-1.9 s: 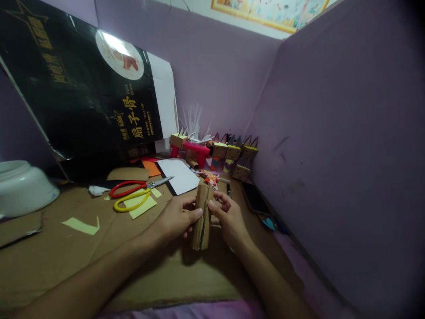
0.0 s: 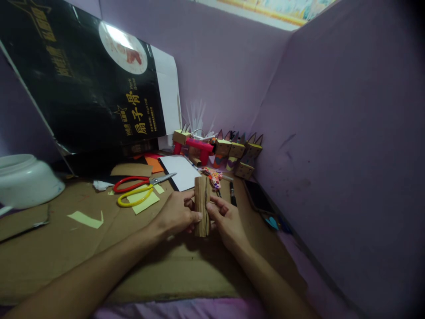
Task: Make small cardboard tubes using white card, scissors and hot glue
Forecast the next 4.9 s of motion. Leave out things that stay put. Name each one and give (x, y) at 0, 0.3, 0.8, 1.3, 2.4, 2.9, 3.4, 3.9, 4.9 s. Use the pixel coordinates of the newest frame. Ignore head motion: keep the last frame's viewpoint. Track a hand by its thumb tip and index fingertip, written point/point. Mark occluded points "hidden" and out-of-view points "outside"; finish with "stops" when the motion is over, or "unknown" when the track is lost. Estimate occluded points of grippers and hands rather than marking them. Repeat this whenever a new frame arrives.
brown cardboard tube: (202, 206) (202, 207) (200, 204) (199, 203) (202, 194) (207, 200) (204, 207) stops
left hand: (201, 217)/(207, 202) (200, 217)/(206, 204) (202, 214)/(206, 202) (202, 214)/(207, 198) (198, 212)/(208, 199) (197, 207)/(205, 204) (203, 207)/(205, 209) (204, 209)/(207, 206) (206, 214)/(208, 204)
right hand: (205, 203)/(201, 194) (205, 203)/(201, 194) (204, 208)/(199, 191) (202, 212)/(203, 189) (203, 212)/(204, 188) (208, 211)/(202, 194) (206, 206)/(201, 210) (205, 208)/(204, 209) (206, 216)/(211, 209)

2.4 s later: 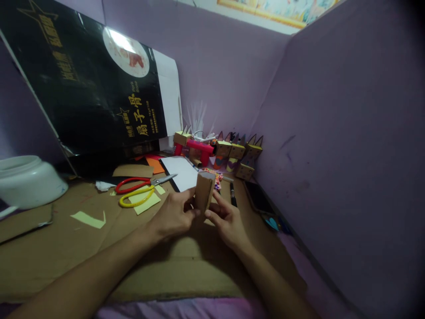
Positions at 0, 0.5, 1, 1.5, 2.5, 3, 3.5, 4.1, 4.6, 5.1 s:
brown cardboard tube: (203, 195) (207, 201) (204, 208) (204, 205) (204, 206) (203, 208) (204, 220) (205, 222) (205, 222) (203, 228)
left hand: (199, 212)/(209, 199) (198, 208)/(206, 205) (204, 207)/(206, 210) (205, 209)/(208, 207) (207, 214)/(209, 205) (206, 218)/(209, 206) (202, 229)/(216, 219) (208, 225)/(205, 229) (208, 225)/(206, 228) (206, 231)/(205, 233)
right hand: (204, 212)/(205, 189) (209, 211)/(203, 195) (207, 206)/(202, 211) (206, 209)/(204, 210) (207, 216)/(211, 210) (206, 219)/(208, 212) (215, 205)/(210, 200) (215, 207)/(211, 197) (226, 200)/(222, 188) (224, 214)/(222, 208)

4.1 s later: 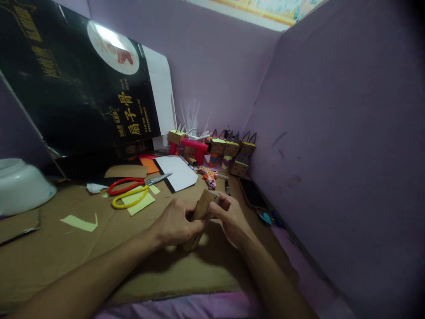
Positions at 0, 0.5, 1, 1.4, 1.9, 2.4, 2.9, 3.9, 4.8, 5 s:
brown cardboard tube: (199, 220) (199, 220) (197, 226) (197, 227) (198, 229) (199, 218) (209, 202) (209, 196) (214, 197) (214, 198)
left hand: (203, 222)/(200, 227) (202, 223)/(201, 226) (200, 229)/(200, 231) (201, 231)/(196, 233) (201, 232)/(197, 234) (205, 217)/(204, 221) (204, 203)/(204, 215) (208, 212)/(201, 187) (203, 211)/(205, 189) (200, 207)/(204, 191)
right hand: (208, 205)/(205, 195) (220, 197)/(215, 186) (218, 211)/(216, 205) (217, 209)/(216, 205) (217, 211)/(219, 209) (219, 202)/(214, 179) (219, 197)/(216, 191) (217, 194)/(215, 189) (223, 190)/(225, 181) (222, 191)/(222, 185)

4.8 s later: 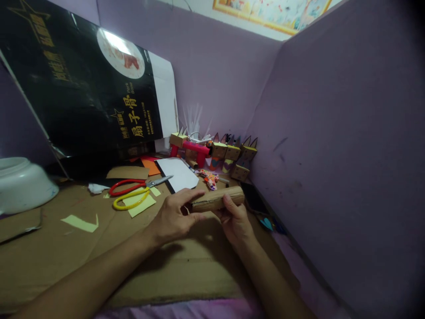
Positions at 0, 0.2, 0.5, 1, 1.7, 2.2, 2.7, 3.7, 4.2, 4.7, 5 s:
brown cardboard tube: (215, 200) (214, 201) (213, 201) (213, 202) (217, 202) (218, 201) (218, 202) (218, 202) (220, 203) (228, 200) (228, 198)
left hand: (204, 215)/(206, 192) (201, 211)/(205, 195) (201, 212)/(206, 199) (201, 212)/(207, 201) (204, 212)/(209, 198) (206, 213)/(209, 197) (204, 212)/(207, 200) (204, 212)/(208, 200) (206, 213)/(208, 201) (136, 195)/(139, 192) (137, 195)/(139, 192)
right hand: (224, 194)/(226, 185) (223, 195)/(223, 188) (222, 196)/(222, 192) (222, 196)/(221, 193) (218, 200)/(216, 192) (220, 199)/(219, 193) (217, 201)/(217, 191) (217, 202)/(217, 191) (219, 201)/(219, 192) (227, 194)/(227, 191) (230, 193)/(230, 190)

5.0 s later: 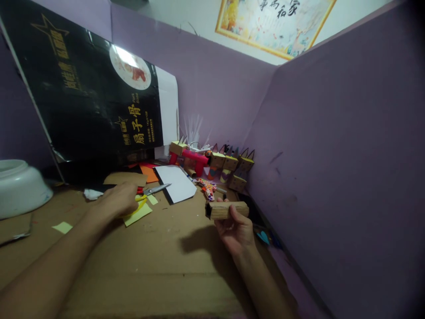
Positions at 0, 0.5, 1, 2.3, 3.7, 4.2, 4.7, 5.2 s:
brown cardboard tube: (226, 210) (224, 214) (221, 218) (222, 214) (207, 262) (219, 228) (217, 234) (216, 232)
scissors with red and yellow handles: (141, 195) (149, 175) (173, 195) (176, 207) (186, 217) (172, 206) (181, 223) (181, 223)
left hand: (134, 202)/(136, 199) (165, 184)/(159, 176) (184, 199)/(177, 194) (191, 216)/(188, 198) (202, 230)/(198, 212) (179, 214)/(185, 205) (176, 220)/(192, 213) (174, 217)/(188, 214)

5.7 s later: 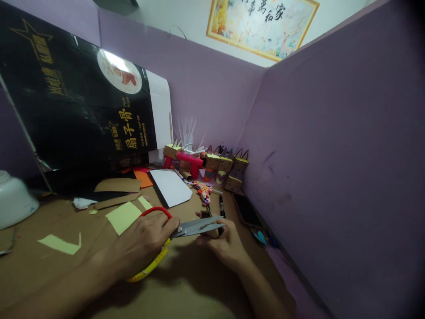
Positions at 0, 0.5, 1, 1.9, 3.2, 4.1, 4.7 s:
brown cardboard tube: (212, 234) (219, 215) (208, 232) (194, 248) (187, 256) (194, 201) (193, 216)
scissors with red and yellow handles: (173, 233) (140, 212) (117, 197) (116, 201) stops
right hand: (195, 239)/(197, 228) (204, 219)/(208, 208) (214, 222)/(204, 213) (192, 224)/(183, 224) (200, 224)/(201, 220) (202, 209)/(204, 197) (192, 225)/(193, 210)

